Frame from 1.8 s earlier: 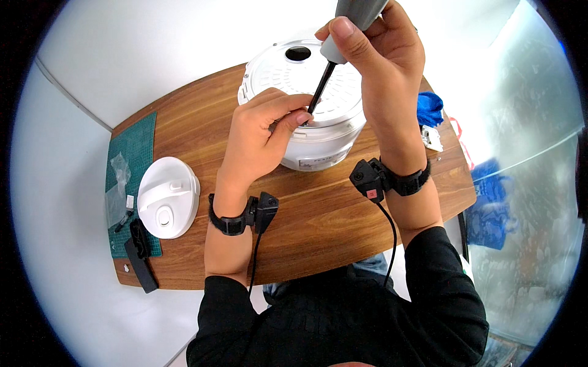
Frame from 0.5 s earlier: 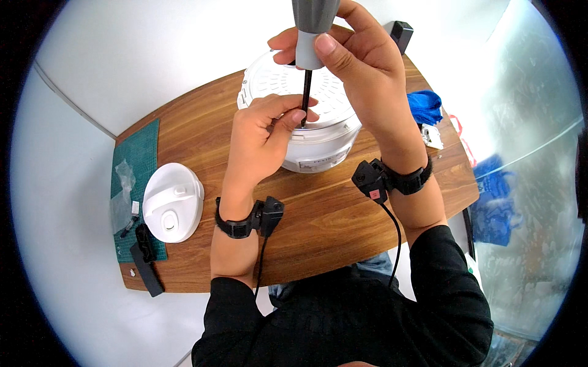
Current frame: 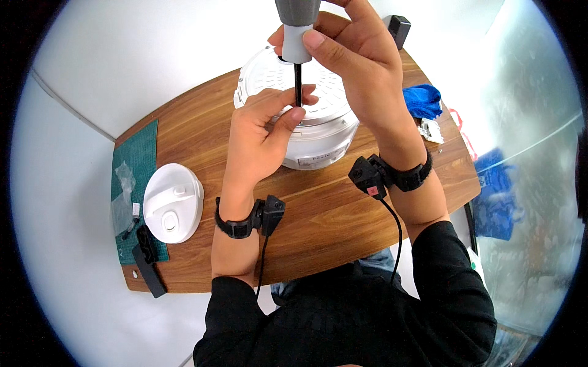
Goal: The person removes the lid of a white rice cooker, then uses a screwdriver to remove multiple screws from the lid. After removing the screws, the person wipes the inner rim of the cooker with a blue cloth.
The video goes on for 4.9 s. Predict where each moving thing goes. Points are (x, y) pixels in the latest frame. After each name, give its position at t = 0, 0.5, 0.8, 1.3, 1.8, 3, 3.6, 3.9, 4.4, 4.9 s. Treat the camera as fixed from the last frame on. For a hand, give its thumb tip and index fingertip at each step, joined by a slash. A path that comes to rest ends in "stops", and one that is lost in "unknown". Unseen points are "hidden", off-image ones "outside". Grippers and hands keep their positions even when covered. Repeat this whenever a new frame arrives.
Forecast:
gray-handled screwdriver: (297, 42) (305, 42) (323, 39) (325, 36) (325, 30) (482, 102) (472, 94) (475, 86) (338, 120) (367, 115)
white rice cooker: (298, 103) (298, 103) (298, 103) (298, 103) (298, 103) (298, 103) (298, 103) (298, 103) (298, 103) (308, 109)
small silver screw: (299, 123) (298, 124) (299, 124) (299, 123) (300, 122) hidden hidden (426, 156) (426, 156) hidden
left hand: (308, 110)/(308, 97) (301, 111)/(309, 100) (301, 112)/(303, 101) (309, 115)/(305, 105) (298, 124)/(312, 96) (404, 162)/(404, 156) (416, 165)/(420, 163) (409, 197)/(415, 183) (257, 133)/(246, 81) (285, 151)/(266, 87)
right hand: (304, 29)/outside (301, 35)/outside (285, 45)/(301, 2) (291, 44)/(303, 11) (296, 27)/outside (489, 92)/(500, 60) (473, 86)/(482, 54) (485, 81)/(486, 51) (326, 110)/(319, 82) (355, 107)/(343, 77)

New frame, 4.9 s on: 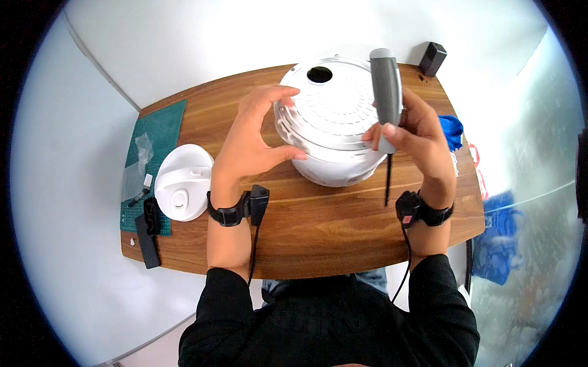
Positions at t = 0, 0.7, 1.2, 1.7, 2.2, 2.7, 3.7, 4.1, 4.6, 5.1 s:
gray-handled screwdriver: (389, 136) (428, 123) (417, 98) (410, 98) (398, 94) (393, 84) (393, 83) (400, 84) (406, 86) (398, 85)
white rice cooker: (334, 119) (348, 123) stops
small silver screw: hidden (344, 153) hidden hidden hidden hidden hidden hidden hidden (358, 152)
left hand: (306, 155)/(298, 92) (356, 185)/(341, 144) (354, 148)/(365, 134) (351, 145)/(364, 137) (370, 136)/(384, 128) (366, 136)/(374, 134) (375, 141)/(377, 130) (371, 139)/(370, 132) (365, 139)/(368, 136) (366, 143)/(367, 135)
right hand: (379, 127)/(372, 95) (442, 111)/(435, 77) (431, 78)/(439, 45) (422, 82)/(429, 39) (398, 90)/(376, 43) (368, 97)/(396, 69) (395, 85)/(401, 52) (365, 97)/(381, 58) (389, 88)/(395, 37) (418, 83)/(406, 36)

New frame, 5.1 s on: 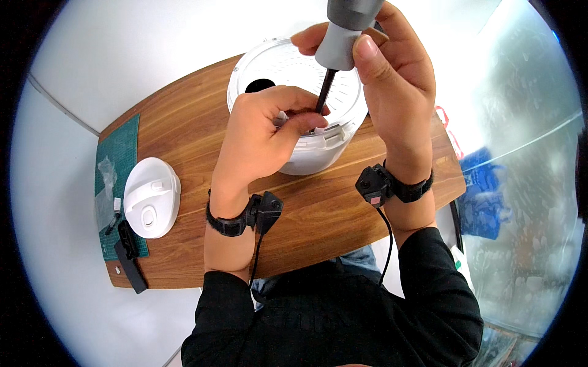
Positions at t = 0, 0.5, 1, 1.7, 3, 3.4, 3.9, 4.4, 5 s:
gray-handled screwdriver: (337, 48) (349, 42) (380, 41) (482, 125) (396, 130) (384, 114) (370, 76) (343, 58) (313, 50)
white rice cooker: (298, 105) (298, 105) (298, 105) (298, 105) (298, 105) (299, 105) (276, 97) (275, 96) (270, 99)
small silver screw: (311, 131) (312, 131) (315, 120) hidden hidden hidden hidden hidden hidden
left hand: (319, 120)/(317, 112) (309, 134)/(327, 102) (311, 125)/(326, 95) (401, 154)/(404, 148) (274, 163)/(263, 108) (256, 138)/(245, 104) (294, 144)/(270, 124) (292, 130)/(290, 120) (292, 127)/(290, 120)
right hand: (358, 39)/outside (352, 30)/outside (395, 19)/outside (492, 118)/(494, 104) (404, 115)/(396, 95) (381, 95)/(374, 87) (367, 49)/(362, 32) (339, 33)/outside (297, 46)/outside

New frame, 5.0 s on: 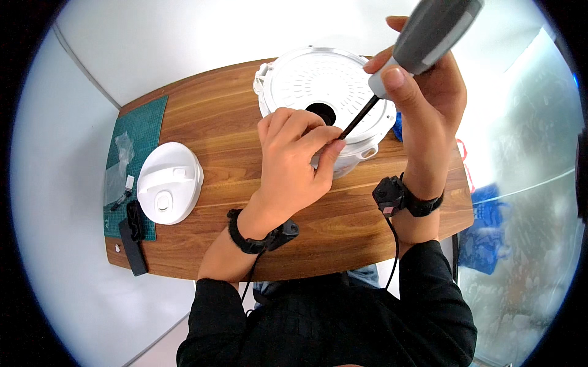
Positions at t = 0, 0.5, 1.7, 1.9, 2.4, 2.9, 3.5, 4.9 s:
gray-handled screwdriver: (387, 81) (380, 80) (378, 69) (372, 67) (376, 61) (386, 64) (406, 76) (492, 200)
left hand: (336, 142)/(337, 135) (346, 125)/(362, 107) (339, 126)/(346, 112) (337, 130)/(344, 116) (339, 131)/(341, 122) (334, 130)/(338, 122) (330, 137)/(343, 121) (423, 202)/(425, 199)
right hand: (379, 76)/(387, 28) (393, 83)/(372, 18) (377, 73)/(387, 36) (382, 77)/(378, 42) (395, 62)/(376, 33) (403, 70)/(388, 34) (407, 74)/(409, 44) (499, 199)/(500, 189)

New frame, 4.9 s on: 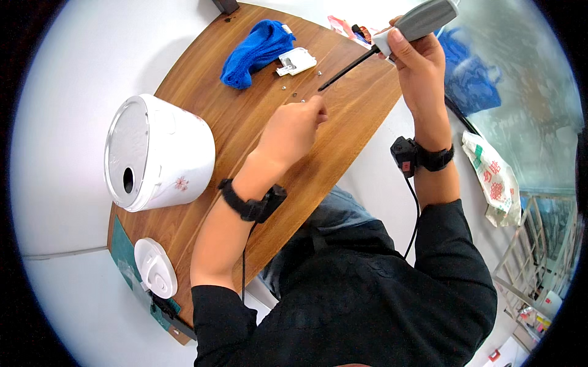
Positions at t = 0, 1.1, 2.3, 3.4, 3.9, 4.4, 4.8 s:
gray-handled screwdriver: (388, 42) (248, 79) (102, 135) (99, 144) (89, 163) (89, 152) (89, 154)
left hand: (318, 115)/(319, 111) (160, 238)/(138, 210) (157, 182)/(143, 171) (146, 172)/(142, 161) (140, 172)/(141, 154) (144, 167)/(142, 161) (148, 166)/(147, 160)
right hand: (393, 33)/(385, 21) (236, 66)/(237, 54) (83, 134)/(95, 109) (79, 150)/(83, 113) (85, 175)/(69, 141) (85, 183)/(77, 138) (71, 176)/(71, 130)

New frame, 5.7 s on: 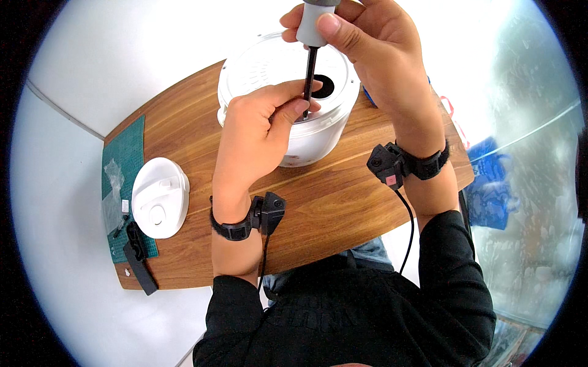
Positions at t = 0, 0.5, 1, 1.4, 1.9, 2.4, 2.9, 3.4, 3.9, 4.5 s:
gray-handled screwdriver: (315, 26) (319, 26) (334, 27) (348, 30) (378, 40) (449, 66) (487, 161) (480, 171) (480, 154) (377, 82)
small silver screw: (305, 119) (306, 118) (307, 116) (307, 115) (313, 113) (350, 121) (393, 151) (421, 173) (439, 189) hidden
left hand: (307, 101)/(313, 94) (314, 104)/(309, 89) (303, 118)/(317, 85) (304, 115)/(317, 88) (312, 111)/(316, 95) (350, 123)/(365, 101) (422, 171)/(424, 168) (415, 184)/(414, 184) (418, 199)/(425, 192) (243, 130)/(209, 87)
right hand: (316, 5)/outside (310, 20)/outside (318, 21)/outside (329, 19)/outside (384, 36)/outside (468, 65)/(461, 24) (493, 158)/(497, 145) (485, 167)/(489, 158) (487, 150)/(490, 137) (371, 53)/(364, 48)

